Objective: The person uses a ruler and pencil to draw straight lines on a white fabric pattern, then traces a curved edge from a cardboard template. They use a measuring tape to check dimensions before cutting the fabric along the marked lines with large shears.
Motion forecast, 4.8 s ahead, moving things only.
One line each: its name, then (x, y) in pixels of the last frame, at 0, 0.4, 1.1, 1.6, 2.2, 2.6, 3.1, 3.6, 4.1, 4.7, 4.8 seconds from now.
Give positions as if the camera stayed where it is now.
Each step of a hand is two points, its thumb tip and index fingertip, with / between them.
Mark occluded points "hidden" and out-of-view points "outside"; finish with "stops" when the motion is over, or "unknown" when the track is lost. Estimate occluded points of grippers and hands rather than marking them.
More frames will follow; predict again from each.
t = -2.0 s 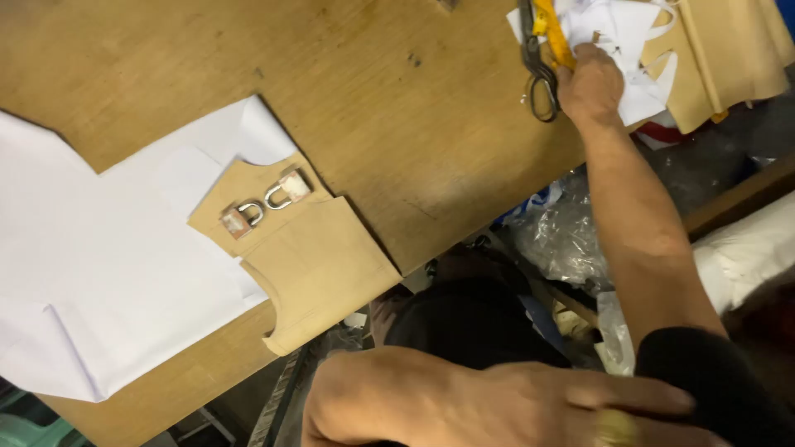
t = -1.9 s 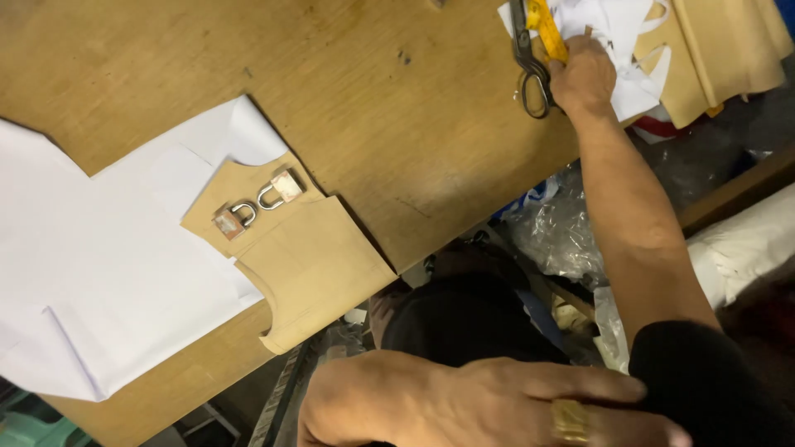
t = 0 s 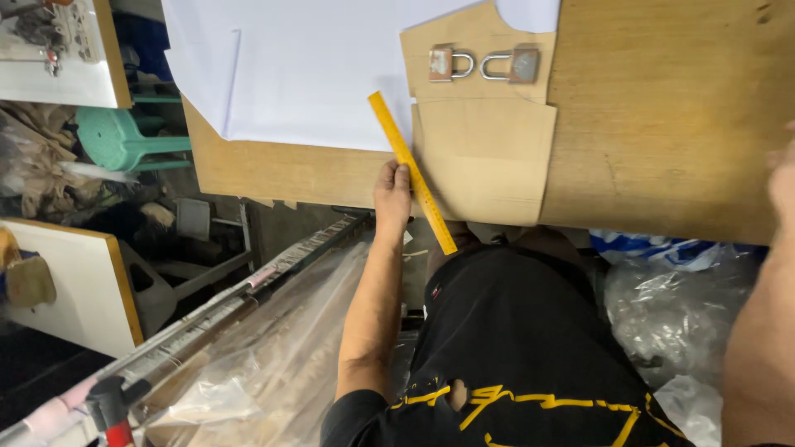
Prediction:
yellow ruler: (411, 171) (411, 101) (411, 101) (415, 96) stops
yellow pencil: hidden (495, 171) (388, 165) (373, 135) (400, 136) (380, 107) (382, 40) (393, 46) (375, 137) (369, 145) (367, 132)
left hand: (402, 167)/(409, 165) (383, 115)/(385, 102) (380, 154)/(394, 153) (366, 144)/(374, 136) (389, 142)/(390, 134) (377, 120)/(376, 108) (383, 70)/(377, 44) (401, 81)/(388, 52) (368, 160)/(369, 136) (363, 161)/(362, 138) (356, 148)/(366, 139)
right hand: (755, 154)/(761, 112) (499, 179)/(496, 157) (411, 135)/(414, 100) (414, 115)/(409, 44) (409, 114)/(405, 41) (409, 115)/(405, 41) (411, 111)/(403, 40) (415, 113)/(407, 41) (414, 116)/(408, 41) (405, 138)/(430, 133) (407, 134)/(430, 134)

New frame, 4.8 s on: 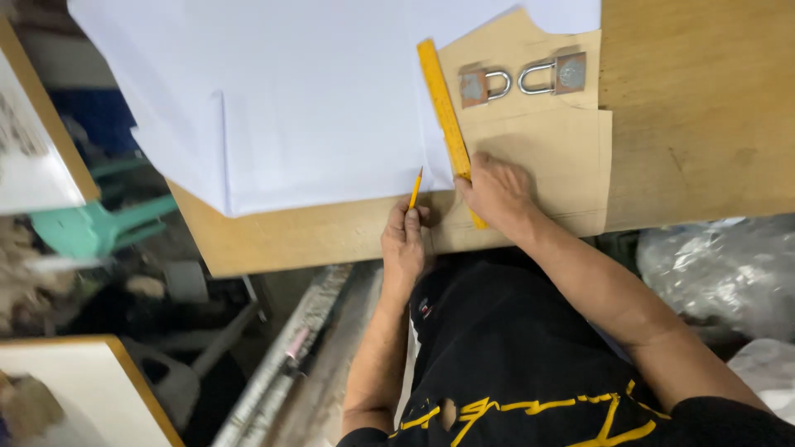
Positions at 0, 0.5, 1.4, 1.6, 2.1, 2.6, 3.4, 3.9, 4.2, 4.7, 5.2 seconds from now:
yellow ruler: (451, 133) (454, 93) (463, 37) (461, 35) (461, 32) (447, 35) (446, 36) (453, 32) (461, 28) (461, 25) (470, 26)
yellow pencil: (416, 190) (405, 167) (383, 120) (383, 112) (378, 110) (379, 111) (380, 120) (378, 116) (380, 115) (379, 111) (453, 6)
left hand: (410, 211)/(416, 197) (381, 182)/(391, 189) (361, 117)/(368, 114) (360, 113)/(366, 107) (356, 109)/(366, 100) (356, 111)/(364, 106) (357, 120)/(368, 110) (353, 116)/(365, 108) (354, 115)/(366, 107) (354, 111)/(366, 102) (427, 26)/(437, 2)
right hand: (457, 179)/(480, 172) (413, 146)/(415, 153) (437, 63)/(514, 25) (439, 61)/(517, 24) (439, 62)/(517, 24) (438, 69)/(515, 21) (437, 70)/(514, 15) (436, 67)/(513, 22) stops

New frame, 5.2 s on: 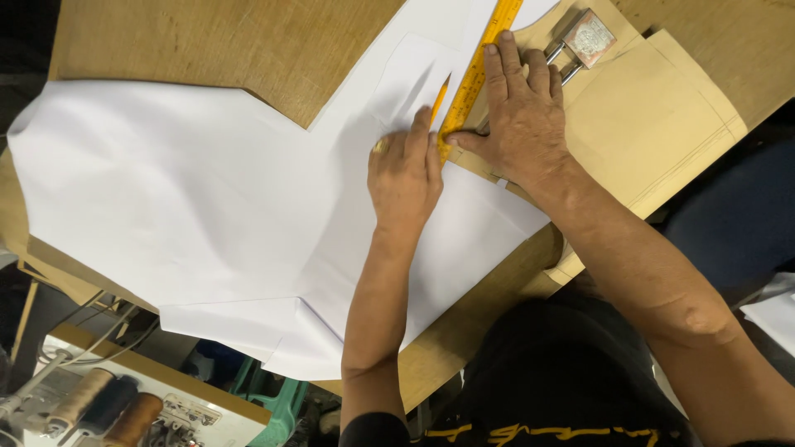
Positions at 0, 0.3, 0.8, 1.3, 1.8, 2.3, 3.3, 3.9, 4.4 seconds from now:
yellow ruler: (466, 97) (457, 112) (458, 112) (466, 105) (465, 113) (473, 141) (454, 114) (429, 251) (429, 251)
yellow pencil: (440, 99) (448, 64) (447, 49) (473, 41) (417, 182) (423, 211) (605, 174) (618, 169) (645, 152)
left hand: (429, 135)/(423, 110) (429, 97)/(429, 72) (427, 82)/(434, 53) (442, 84)/(457, 45) (389, 213)/(407, 187) (420, 239)/(408, 217) (430, 217)/(421, 219) (508, 211)/(492, 197) (517, 79)/(504, 50)
right hand: (447, 142)/(493, 48) (447, 143)/(490, 48) (448, 142)/(492, 45) (447, 132)/(492, 44) (446, 136)/(493, 41) (465, 145)/(492, 73) (587, 160)/(589, 145) (611, 163)/(593, 145) (631, 146)/(595, 140)

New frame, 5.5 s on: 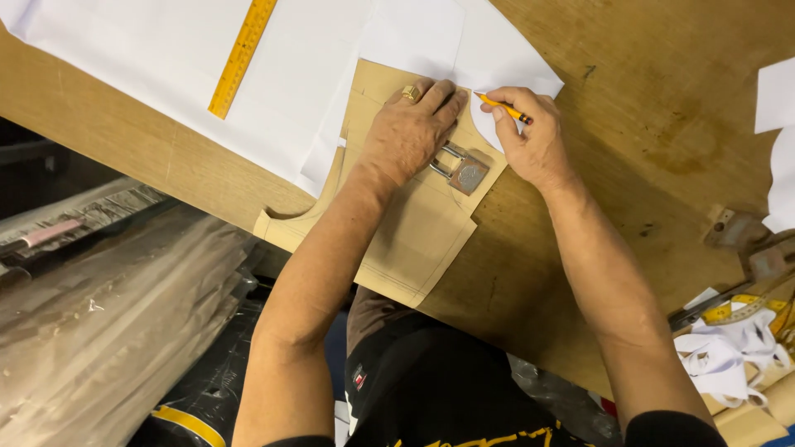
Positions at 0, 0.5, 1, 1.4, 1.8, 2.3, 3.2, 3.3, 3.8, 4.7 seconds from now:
yellow pencil: (503, 108) (502, 107) (513, 104) (510, 114) (503, 114) (498, 115) (499, 119) (501, 120) (503, 124) (502, 128)
right hand: (498, 109)/(490, 98) (497, 108)/(488, 97) (506, 102)/(495, 91) (505, 115)/(494, 104) (497, 114)/(486, 103) (494, 115)/(482, 104) (494, 118)/(482, 112) (496, 119)/(483, 114) (497, 123)/(483, 120) (497, 129)/(482, 127)

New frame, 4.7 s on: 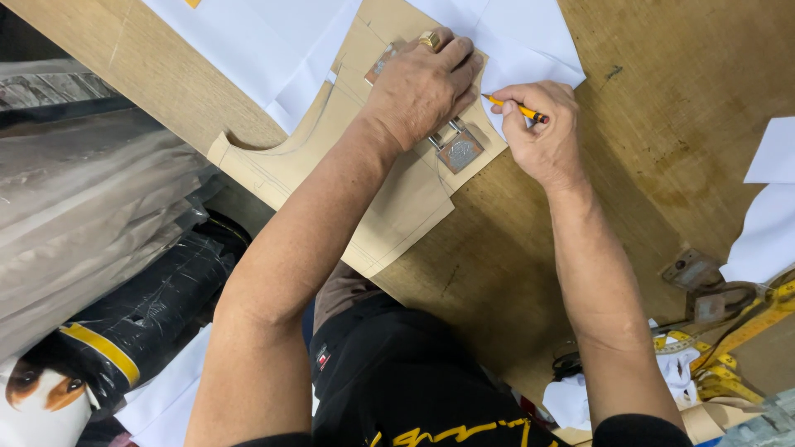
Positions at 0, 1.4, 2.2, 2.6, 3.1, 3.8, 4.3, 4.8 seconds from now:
yellow pencil: (514, 108) (519, 123) (524, 125) (527, 127) (537, 140) (532, 140) (535, 142) (541, 147)
left hand: (477, 78)/(468, 64) (474, 83)/(469, 63) (475, 84)/(471, 61) (475, 86)/(470, 62) (482, 96)/(468, 63) (486, 195)/(494, 143) stops
right hand: (509, 107)/(493, 101) (511, 119)/(498, 114) (518, 124)/(503, 122) (519, 126)/(505, 124) (532, 138)/(518, 132) (524, 138)/(512, 132) (527, 139)/(515, 136) (532, 142)/(518, 140)

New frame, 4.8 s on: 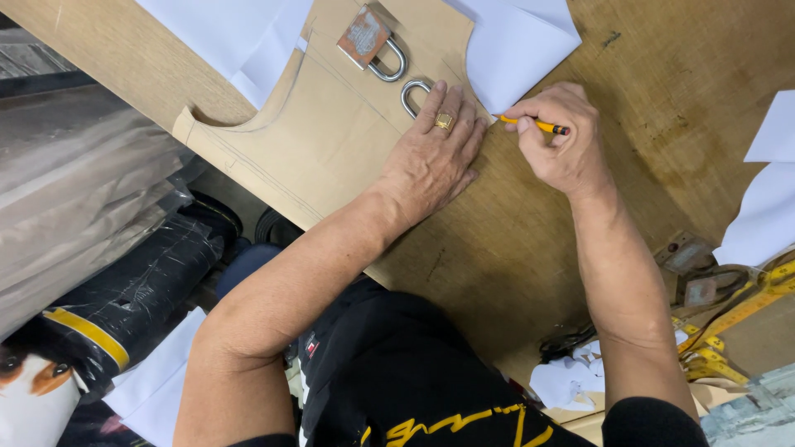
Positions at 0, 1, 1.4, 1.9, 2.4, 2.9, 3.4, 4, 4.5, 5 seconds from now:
yellow pencil: (532, 123) (536, 130) (545, 131) (521, 194) (471, 202) (468, 202) (472, 202) (467, 199) (463, 199) (481, 200)
left hand: (476, 179)/(485, 120) (477, 177)/(491, 120) (479, 177)/(490, 121) (438, 168)/(455, 135) (424, 197)/(426, 171) (430, 194)/(425, 168) (425, 189)/(428, 166) (427, 188)/(430, 167) (437, 210)/(427, 166) (415, 200)/(407, 160)
right hand: (521, 118)/(507, 116) (525, 125)/(513, 121) (536, 128)/(520, 125) (511, 190)/(501, 180) (457, 197)/(451, 185) (455, 195)/(449, 185) (459, 196)/(452, 185) (455, 193)/(449, 184) (450, 190)/(449, 185) (468, 194)/(462, 177)

